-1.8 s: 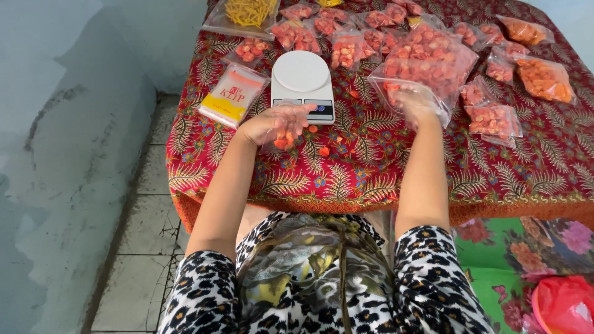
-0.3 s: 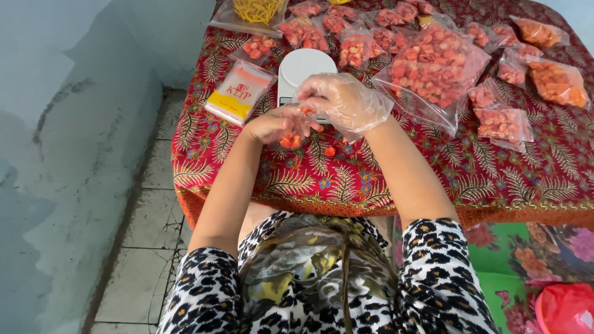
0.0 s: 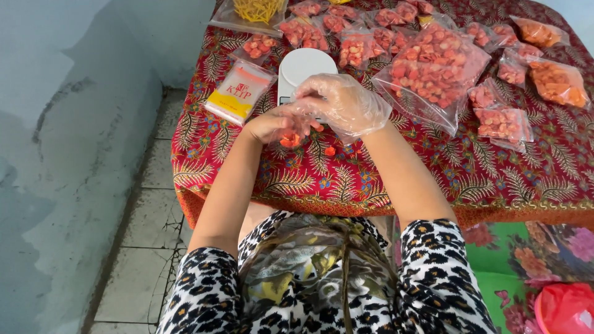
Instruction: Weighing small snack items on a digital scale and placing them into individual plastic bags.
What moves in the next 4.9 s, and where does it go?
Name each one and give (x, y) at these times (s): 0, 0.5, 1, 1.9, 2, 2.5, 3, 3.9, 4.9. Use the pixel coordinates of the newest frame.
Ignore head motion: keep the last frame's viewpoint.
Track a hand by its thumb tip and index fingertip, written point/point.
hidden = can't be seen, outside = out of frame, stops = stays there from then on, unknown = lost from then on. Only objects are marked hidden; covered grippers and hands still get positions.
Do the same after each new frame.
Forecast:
small clear zip bag of red snacks: (295, 128) (281, 98) (301, 66) (299, 75) (300, 79) (309, 79) (293, 75) stops
red snack piece: (297, 91) (285, 67) hidden hidden hidden hidden hidden hidden hidden
left hand: (284, 120)/(316, 110) (262, 84)/(275, 85) (301, 98)/(300, 88) (304, 103)/(300, 93) (303, 100)/(301, 92) (302, 99)/(301, 92) (289, 93)/(285, 79) (290, 93)/(285, 84) (296, 103)/(293, 86)
right hand: (301, 104)/(299, 99) (304, 117)/(305, 103) (315, 94)/(315, 90) (314, 99)/(313, 91) (315, 98)/(316, 94) (316, 97)/(318, 92) (383, 117)/(402, 101) (400, 86)/(403, 84) (403, 89)/(405, 88)

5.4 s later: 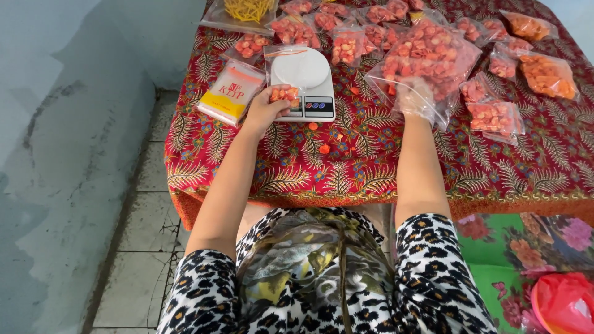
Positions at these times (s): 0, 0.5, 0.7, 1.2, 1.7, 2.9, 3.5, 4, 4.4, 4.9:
small clear zip bag of red snacks: (285, 78) (287, 80) (287, 80) (297, 88) (314, 108) (310, 109) (310, 109) (297, 88) (308, 99) (307, 102)
red snack piece: hidden hidden hidden (379, 89) (345, 90) (335, 96) (330, 110) (300, 86) hidden hidden
red snack piece: hidden hidden hidden hidden hidden hidden hidden hidden (351, 87) (334, 93)
left hand: (289, 103)/(288, 86) (291, 103)/(289, 88) (290, 103)/(288, 89) (294, 108)/(297, 94) (305, 126)/(315, 111) (305, 130)/(315, 116) (304, 129)/(315, 115) (299, 109)/(303, 90) (296, 114)/(307, 99) (299, 117)/(307, 104)
right hand: (397, 82)/(401, 84) (391, 79)/(397, 86) (396, 79)/(401, 84) (384, 85)/(382, 89) (351, 88)/(351, 87) (337, 103)/(341, 96) (344, 99)/(340, 93) (362, 81)/(361, 70) (353, 87)/(358, 81) (338, 95)/(342, 93)

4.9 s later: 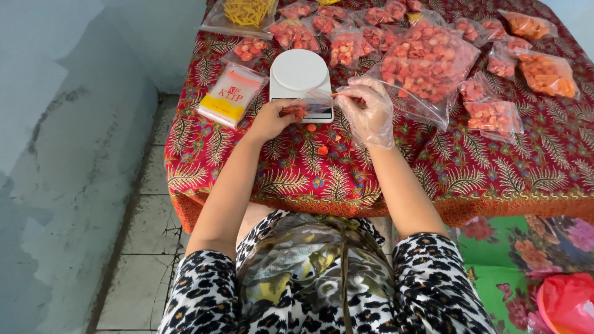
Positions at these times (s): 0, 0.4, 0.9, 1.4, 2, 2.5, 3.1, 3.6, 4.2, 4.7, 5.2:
small clear zip bag of red snacks: (308, 104) (309, 104) (309, 107) (297, 85) (302, 89) (292, 81) (294, 84) (295, 85) (297, 87) (299, 90) (304, 99)
left hand: (300, 119)/(308, 106) (304, 117)/(307, 104) (302, 120)/(302, 108) (298, 108)/(300, 98) (301, 112)/(300, 104) (293, 103)/(290, 93) (294, 104)/(292, 97) (294, 104)/(292, 97) (294, 106)/(293, 97) (296, 109)/(294, 100) (297, 113)/(303, 102)
right hand: (338, 96)/(342, 94) (336, 99)/(334, 95) (339, 96)/(339, 93) (320, 111)/(321, 99) (315, 115)/(318, 110) (370, 108)/(390, 92) (393, 96)/(402, 87) (390, 84)/(397, 85) (389, 81)/(391, 81) (386, 77)/(390, 84) (365, 90)/(371, 91)

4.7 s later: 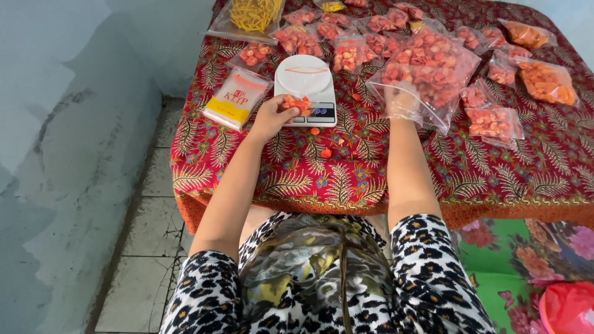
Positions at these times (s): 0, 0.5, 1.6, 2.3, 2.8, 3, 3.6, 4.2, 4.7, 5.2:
small clear zip bag of red snacks: (301, 92) (306, 100) (309, 106) (307, 104) (307, 108) (307, 110) (294, 84) (284, 83) (288, 90) (292, 90)
red snack piece: hidden (368, 95) (326, 99) hidden hidden hidden hidden hidden hidden hidden
red snack piece: hidden hidden (358, 106) (348, 90) (337, 92) (329, 96) (300, 64) (279, 84) (284, 89) (287, 89)
left hand: (297, 110)/(296, 102) (298, 114)/(304, 103) (300, 118)/(308, 105) (296, 116)/(302, 101) (295, 119)/(303, 104) (297, 120)/(303, 106) (292, 105)/(293, 90) (288, 110)/(288, 93) (287, 113)/(289, 97) (288, 114)/(292, 100)
right hand: (387, 79)/(391, 86) (365, 92)/(372, 93) (355, 80)/(346, 84) (349, 87)/(355, 72) (343, 85)/(350, 64) (332, 91)/(337, 70) (355, 92)/(350, 92) (391, 102)/(402, 90) (391, 90)/(392, 90) (392, 88)/(394, 89)

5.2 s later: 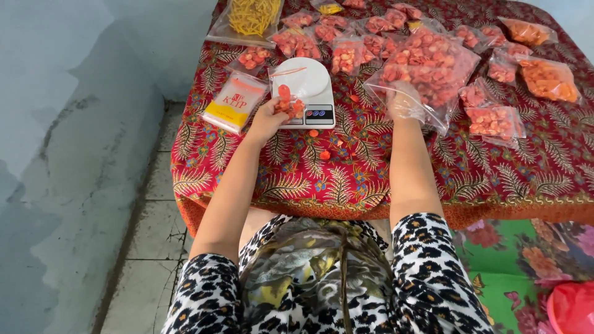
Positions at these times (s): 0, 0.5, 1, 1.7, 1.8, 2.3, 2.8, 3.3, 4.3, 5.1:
small clear zip bag of red snacks: (290, 93) (299, 107) (304, 122) (305, 123) (304, 123) (306, 122) (305, 120) (311, 115) (278, 87) (280, 85)
red snack piece: (284, 92) (295, 101) (302, 114) (303, 117) (302, 117) (303, 117) (302, 115) hidden hidden hidden
red snack piece: hidden (386, 93) (343, 92) (327, 97) (325, 98) (319, 109) (321, 108) (316, 115) hidden hidden
left hand: (286, 117)/(289, 103) (298, 119)/(299, 103) (300, 130)/(307, 113) (299, 138)/(314, 116) (300, 137)/(313, 115) (300, 138)/(311, 121) (300, 133)/(308, 112) (303, 140)/(303, 130) (292, 107)/(290, 96) (291, 105)/(289, 99)
right hand: (390, 89)/(392, 90) (392, 86)/(392, 89) (347, 86)/(344, 85) (328, 97)/(334, 93) (327, 99)/(332, 96) (324, 109)/(326, 107) (324, 105)/(323, 106) (330, 96)/(333, 97) (387, 106)/(396, 99) (391, 96)/(389, 95)

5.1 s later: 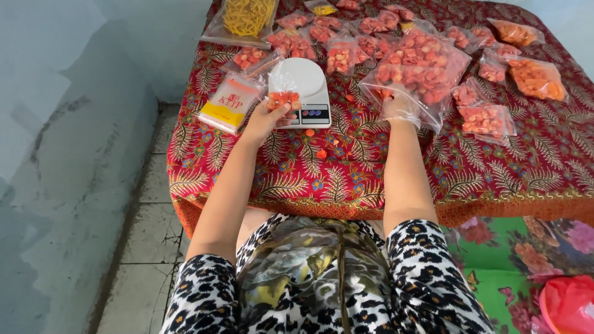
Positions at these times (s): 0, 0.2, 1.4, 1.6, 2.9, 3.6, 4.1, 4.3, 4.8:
small clear zip bag of red snacks: (277, 85) (277, 86) (279, 89) (281, 94) (284, 97) stops
left hand: (288, 105)/(286, 99) (288, 105)/(286, 99) (289, 110)/(287, 103) (294, 114)/(291, 100) (293, 118)/(291, 102) stops
right hand: (386, 97)/(384, 95) (387, 96)/(389, 92) (383, 93)/(390, 93) (385, 100)/(387, 98) (384, 103)/(385, 96) (382, 97)/(390, 97) (382, 98)/(387, 98) (384, 95)/(389, 95) (385, 85)/(391, 89)

